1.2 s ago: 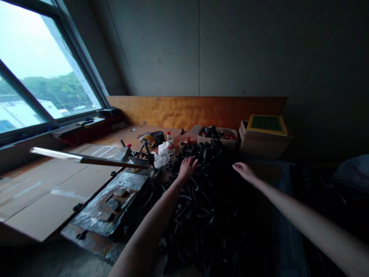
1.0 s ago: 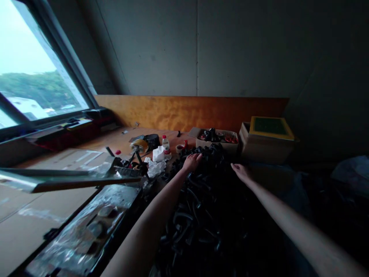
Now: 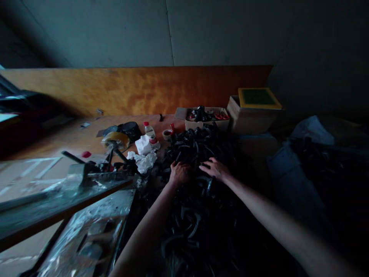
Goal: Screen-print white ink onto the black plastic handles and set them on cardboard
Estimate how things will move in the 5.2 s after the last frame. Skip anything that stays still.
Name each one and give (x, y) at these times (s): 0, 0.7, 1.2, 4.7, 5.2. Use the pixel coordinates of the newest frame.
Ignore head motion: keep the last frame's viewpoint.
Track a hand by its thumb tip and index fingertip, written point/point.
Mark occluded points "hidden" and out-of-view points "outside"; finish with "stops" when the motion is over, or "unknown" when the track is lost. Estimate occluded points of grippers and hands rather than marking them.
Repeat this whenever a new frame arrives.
large grey plastic crate: (323, 196) (323, 196) (323, 196) (349, 188) (327, 168)
left hand: (190, 175)/(193, 172) (182, 212)/(185, 198) (206, 263)/(216, 251) unknown
right hand: (201, 167)/(203, 164) (230, 220)/(230, 197) outside/(231, 259) outside unknown

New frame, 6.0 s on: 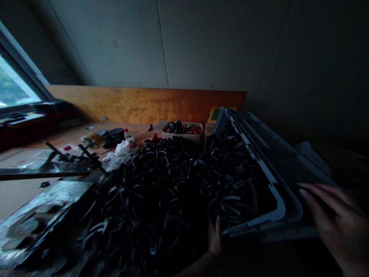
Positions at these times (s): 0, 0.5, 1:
large grey plastic crate: (268, 177) (278, 195) (264, 187)
left hand: (218, 215)/(211, 211) (219, 237)/(218, 230) (195, 270)/(199, 254)
right hand: (305, 195)/(299, 185) (314, 237)/(311, 218) outside

